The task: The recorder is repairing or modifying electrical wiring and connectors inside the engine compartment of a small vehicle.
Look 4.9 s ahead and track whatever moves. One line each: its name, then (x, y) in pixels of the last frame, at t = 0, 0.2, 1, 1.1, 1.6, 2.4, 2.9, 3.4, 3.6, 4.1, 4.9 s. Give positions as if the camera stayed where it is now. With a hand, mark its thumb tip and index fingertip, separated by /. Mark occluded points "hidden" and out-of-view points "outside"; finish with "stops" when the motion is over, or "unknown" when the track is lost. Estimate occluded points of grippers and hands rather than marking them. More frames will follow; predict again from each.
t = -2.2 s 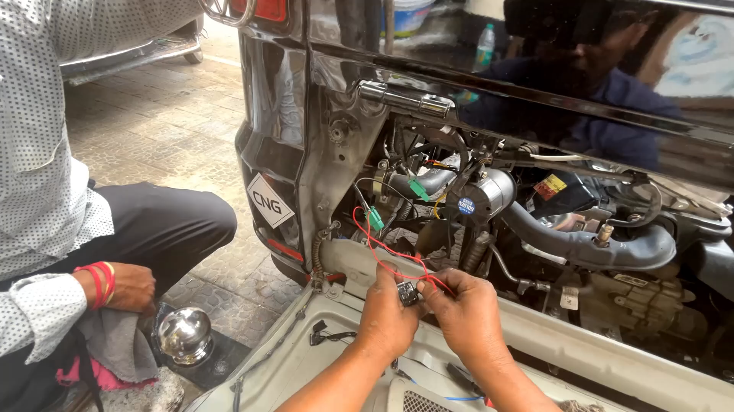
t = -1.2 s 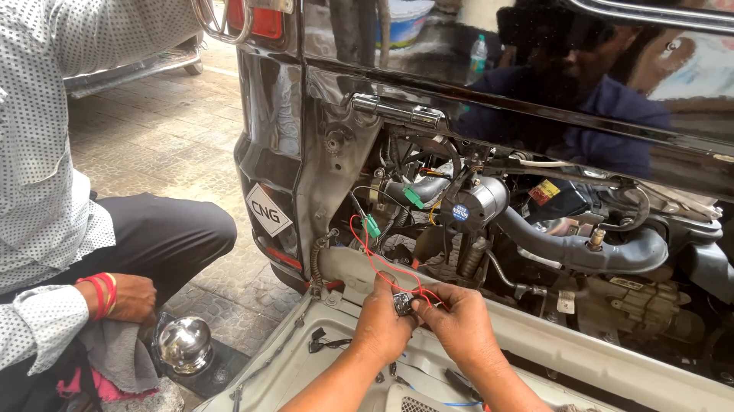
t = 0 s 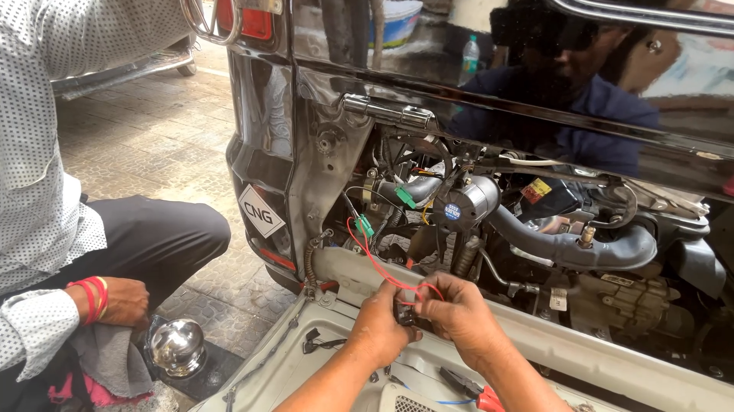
small black relay: (405, 312) (408, 311) (408, 308) (408, 308) (407, 317) (388, 305) stops
red wire leads: (385, 276) (388, 269) (392, 266) (392, 266) (385, 272) (375, 275) (376, 269) (377, 269) (376, 269) (373, 271) (370, 266)
left hand: (418, 336)/(409, 291) (423, 335)/(403, 297) (424, 334)/(412, 297) (423, 334)/(414, 298) (408, 300)/(408, 306) (385, 286)/(384, 294) (383, 283)/(385, 293) (387, 284)/(386, 295) (387, 287)/(385, 295) (386, 290)/(386, 292) (385, 283)/(384, 292)
right hand: (418, 309)/(421, 298) (429, 298)/(421, 298) (433, 295)/(429, 293) (434, 298)/(430, 294) (427, 304)/(429, 302) (434, 286)/(421, 283) (412, 302)/(411, 296) (411, 304)/(409, 298) (413, 302)/(411, 297) (409, 305)/(407, 296) (411, 311)/(410, 303)

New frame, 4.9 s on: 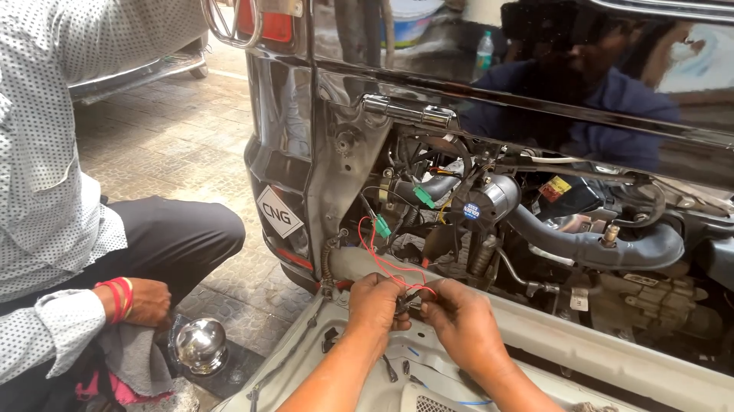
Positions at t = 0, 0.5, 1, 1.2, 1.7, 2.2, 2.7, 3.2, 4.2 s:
small black relay: (407, 304) (407, 304) (411, 306) (409, 308) (407, 308) (401, 311) (392, 300) (403, 273) (411, 275)
red wire leads: (387, 264) (387, 264) (384, 264) (379, 265) (378, 266) (378, 269) (368, 267) (373, 252) (379, 255)
thin black wire: hidden hidden hidden hidden hidden hidden (457, 241) (439, 238) (445, 241)
left hand: (402, 282)/(400, 290) (403, 280)/(403, 291) (408, 287)/(404, 292) (403, 283)/(406, 288) (405, 285)/(407, 291) (401, 291)/(402, 293) (385, 283)/(385, 284) (393, 251)/(394, 254) (400, 254)/(399, 253)
right hand: (428, 309)/(427, 302) (428, 307)/(424, 294) (425, 310)/(420, 300) (423, 305)/(414, 290) (426, 309)/(409, 291) (415, 313)/(411, 301) (443, 267)/(440, 265) (420, 267)/(424, 257) (425, 264)/(430, 259)

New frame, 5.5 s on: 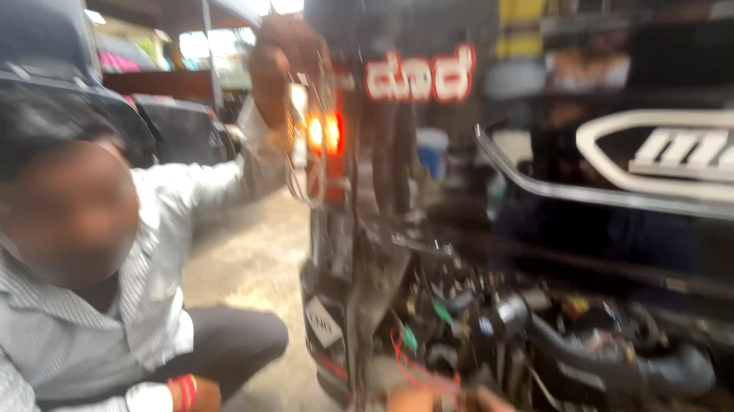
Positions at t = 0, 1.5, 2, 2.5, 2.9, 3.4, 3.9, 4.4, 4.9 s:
small black relay: hidden (443, 396) (447, 399) (448, 396) (447, 393) (455, 405) (452, 405) (453, 411) (448, 399)
red wire leads: (416, 368) (412, 352) (415, 348) (419, 348) (417, 352) (419, 351) (418, 355) (413, 359) (411, 356)
left hand: (440, 359)/(443, 355) (406, 365)/(441, 380) (410, 370)/(446, 387) (411, 355)/(445, 380) (413, 351)/(447, 380) (418, 356)/(454, 393) (422, 350)/(461, 391) (423, 351)/(453, 399) (413, 346)/(446, 376)
right hand: (466, 406)/(466, 392) (456, 385)/(447, 388) (470, 362)/(465, 366) (480, 368)/(472, 373) (473, 372)/(469, 374) (469, 374)/(465, 367) (462, 383)/(456, 379) (462, 395)/(459, 395) (457, 396)/(454, 376)

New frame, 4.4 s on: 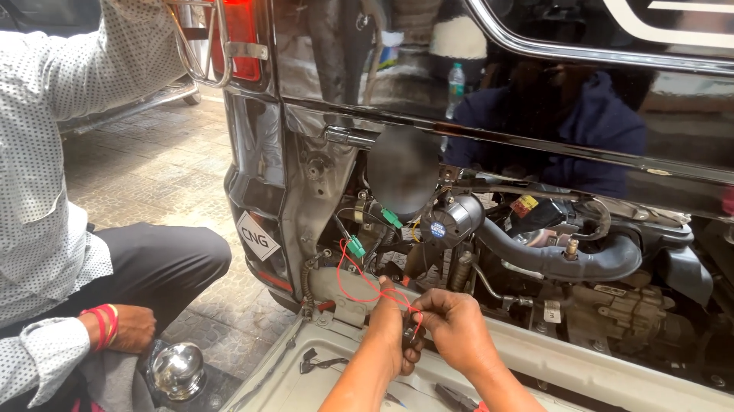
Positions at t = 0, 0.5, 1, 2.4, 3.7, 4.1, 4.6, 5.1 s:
small black relay: (409, 333) (405, 321) (412, 319) (424, 319) (426, 310) (427, 309) (425, 308) (368, 273)
red wire leads: (368, 285) (366, 282) (372, 278) (376, 276) (380, 269) (381, 268) (379, 267) (355, 254)
left hand: (379, 276)/(410, 321) (368, 272)/(403, 298) (397, 277)/(421, 313) (415, 282)/(434, 293) (424, 309)/(431, 292) (424, 307)/(433, 291) (423, 304)/(431, 290) (381, 277)/(379, 269)
right hand: (419, 316)/(416, 317) (415, 318)/(412, 299) (427, 311)/(426, 304) (431, 301)/(427, 294) (437, 291)/(433, 288) stops

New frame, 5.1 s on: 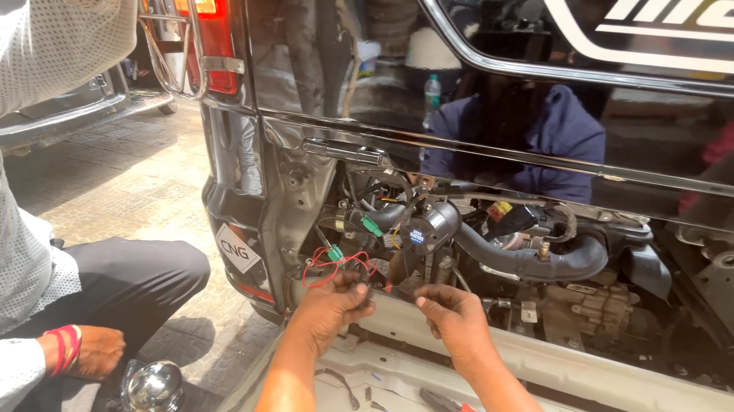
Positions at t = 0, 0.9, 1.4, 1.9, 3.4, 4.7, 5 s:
small black relay: (350, 283) (378, 306) (387, 294) (404, 298) (407, 302) (400, 308) (397, 310)
red wire leads: (336, 263) (342, 275) (361, 275) (371, 270) (370, 272) (372, 278) (372, 280)
thin black wire: (404, 288) (429, 271) hidden hidden hidden hidden hidden
left hand: (363, 286)/(360, 278) (370, 300)/(379, 290) (400, 309)/(397, 287) (417, 306)/(409, 290) (401, 305)/(408, 291) (404, 309)/(404, 297) (403, 312)/(403, 303)
right hand: (419, 302)/(415, 296) (416, 298)/(418, 286) (408, 292)/(405, 295) (422, 288)/(417, 293) (422, 286)/(414, 285) (414, 299)/(417, 298) (413, 305)/(415, 304)

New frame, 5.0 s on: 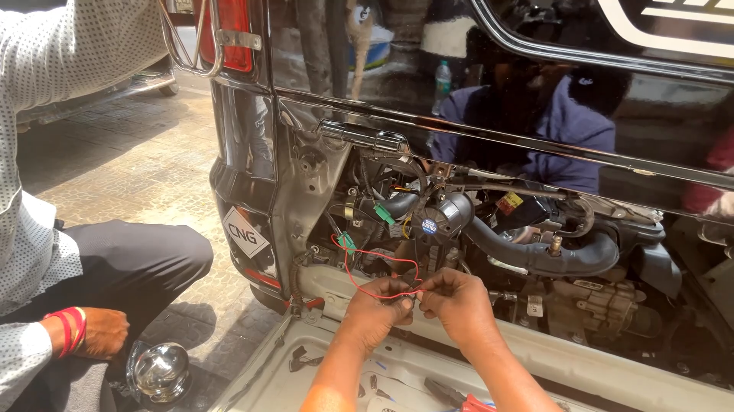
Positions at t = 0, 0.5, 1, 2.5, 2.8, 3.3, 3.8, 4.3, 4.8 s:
small black relay: (405, 300) (385, 293) (367, 287) (379, 279) (379, 280) (380, 279) (381, 278) (381, 281) (384, 293)
red wire leads: (380, 269) (367, 268) (356, 268) (358, 266) (358, 267) (359, 266) (358, 266) (360, 266) (365, 269)
thin black wire: hidden hidden hidden (418, 257) (418, 257) (417, 255) (430, 259) (430, 274) (426, 261)
right hand: (421, 295)/(423, 294) (433, 286)/(436, 267) (424, 280)/(420, 277) (405, 280)/(406, 275) (405, 280)/(406, 275) (404, 280)/(406, 276) (435, 284)/(430, 273) (433, 302)/(432, 294) (438, 316)/(441, 294)

